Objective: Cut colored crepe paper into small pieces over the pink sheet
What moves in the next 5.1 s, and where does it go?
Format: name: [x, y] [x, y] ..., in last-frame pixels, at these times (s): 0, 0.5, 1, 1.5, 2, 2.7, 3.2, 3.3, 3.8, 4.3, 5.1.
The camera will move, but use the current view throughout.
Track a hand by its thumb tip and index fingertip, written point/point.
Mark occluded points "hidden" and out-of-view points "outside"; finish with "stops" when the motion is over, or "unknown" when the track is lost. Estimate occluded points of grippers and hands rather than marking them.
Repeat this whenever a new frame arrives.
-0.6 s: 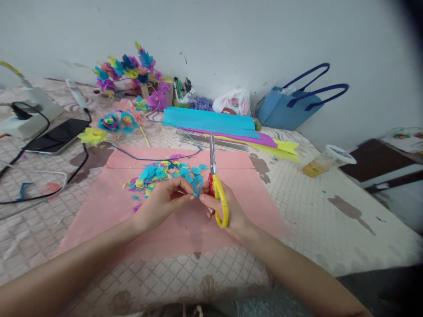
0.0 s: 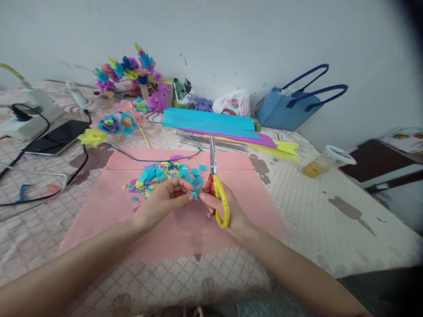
left hand: [197, 196]/[192, 191] [197, 197]/[192, 191] [198, 201]/[194, 195] [200, 206]/[196, 198] [196, 190]/[196, 202] [203, 210]/[198, 212] [203, 206]/[197, 209] [202, 204]/[197, 210] [202, 203]/[195, 210] [199, 195]/[192, 205] [198, 196]/[191, 202]

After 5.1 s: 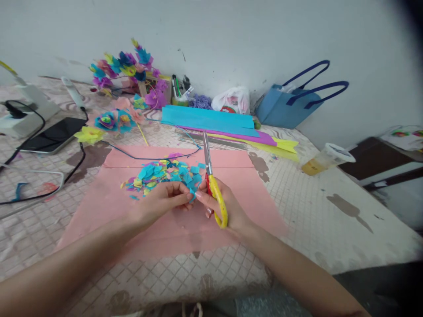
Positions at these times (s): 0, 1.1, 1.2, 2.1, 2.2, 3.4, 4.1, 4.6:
yellow and red handled scissors: [210, 178] [199, 198] [198, 198] [198, 197] [199, 197] [198, 198] [198, 196] [216, 177]
small blue crepe paper piece: [193, 192] [172, 171] [171, 171] [171, 172] [171, 173] [169, 173] [168, 173] [190, 196]
left hand: [196, 194]/[190, 200] [176, 175]/[168, 179] [175, 174]/[167, 179] [175, 174]/[167, 178] [174, 173]/[167, 178] [173, 175]/[166, 178] [171, 173]/[165, 176] [195, 199]/[186, 203]
right hand: [194, 195]/[202, 190] [189, 215]/[204, 212] [189, 214]/[205, 212] [195, 213]/[207, 212] [195, 212]/[206, 212] [190, 209]/[201, 213] [189, 214]/[203, 212] [197, 198]/[202, 191]

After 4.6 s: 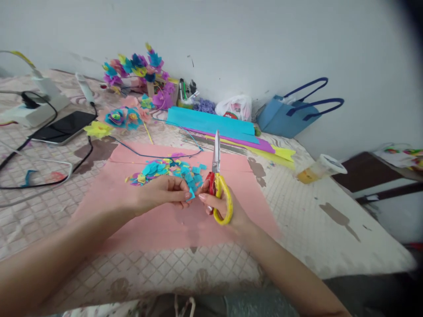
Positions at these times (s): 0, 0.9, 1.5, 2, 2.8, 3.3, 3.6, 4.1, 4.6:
yellow and red handled scissors: [217, 177] [211, 177] [213, 176] [213, 176] [209, 178] [210, 178] [211, 178] [201, 192] [200, 194]
small blue crepe paper piece: [192, 193] [197, 200] [198, 198] [196, 196] [195, 194] [196, 191] [194, 188] [177, 166] [175, 163]
left hand: [196, 196]/[188, 199] [199, 212]/[193, 205] [199, 207]/[195, 200] [197, 195]/[192, 202] [197, 193]/[191, 200] [201, 195]/[191, 199] [197, 190]/[187, 195] [183, 167]/[172, 170] [177, 163]/[169, 168]
right hand: [198, 196]/[203, 189] [199, 199]/[204, 190] [199, 196]/[206, 188] [199, 195]/[206, 188] [197, 197]/[204, 192] [197, 200]/[203, 191] [198, 194]/[204, 191] [190, 204]/[202, 208] [192, 211]/[202, 209]

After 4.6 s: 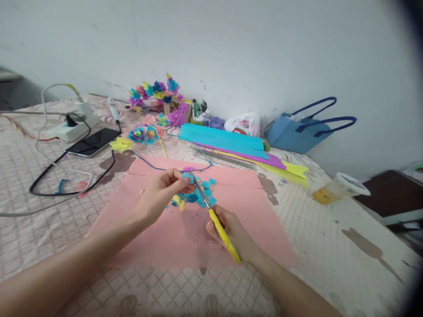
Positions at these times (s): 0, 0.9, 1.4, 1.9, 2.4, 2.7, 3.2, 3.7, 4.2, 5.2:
small blue crepe paper piece: [189, 178] [188, 177] [187, 178] [186, 181] [183, 183] [182, 185] [182, 187] [182, 187] [182, 187] [187, 179]
left hand: [191, 179]/[183, 183] [192, 179]/[184, 182] [192, 179]/[183, 182] [189, 183]/[182, 182] [187, 186]/[180, 186] [186, 187]/[179, 186] [185, 189]/[179, 187] [185, 189]/[178, 188] [185, 190]/[178, 188] [193, 179]/[183, 183]
right hand: [203, 227]/[213, 226] [208, 229]/[217, 226] [211, 227]/[220, 224] [211, 231]/[216, 229] [208, 232]/[216, 232] [206, 229]/[217, 231] [206, 228]/[219, 231] stops

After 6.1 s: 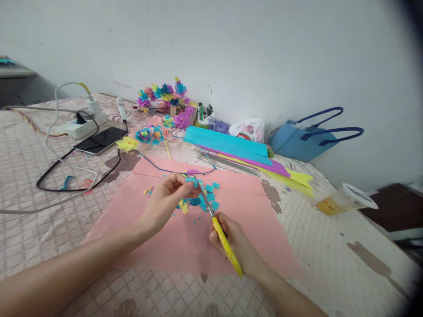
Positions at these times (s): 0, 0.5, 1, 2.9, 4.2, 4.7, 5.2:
yellow and red handled scissors: [214, 218] [214, 218] [230, 201] hidden [215, 216] stops
small blue crepe paper piece: [192, 182] [191, 182] [209, 213] [194, 183] stops
left hand: [197, 182]/[189, 188] [197, 182]/[189, 188] [213, 215]/[205, 219] [197, 184]/[189, 186] [195, 181]/[189, 184] stops
right hand: [207, 236]/[217, 233] [206, 234]/[217, 233] [212, 218]/[219, 213] unknown

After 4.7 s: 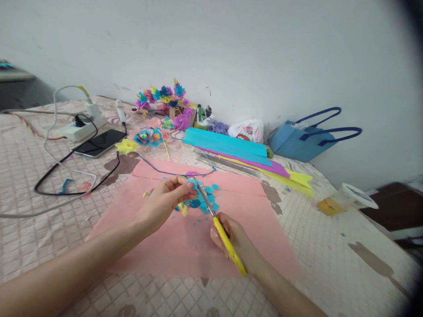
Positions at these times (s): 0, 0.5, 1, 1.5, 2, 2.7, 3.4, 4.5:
small blue crepe paper piece: [192, 183] [192, 183] [192, 184] [191, 185] [188, 187] [188, 191] stops
left hand: [195, 183]/[188, 188] [194, 183]/[187, 187] [196, 184]/[187, 187] [193, 184]/[186, 186] [191, 188]/[182, 186] [190, 192]/[183, 193] stops

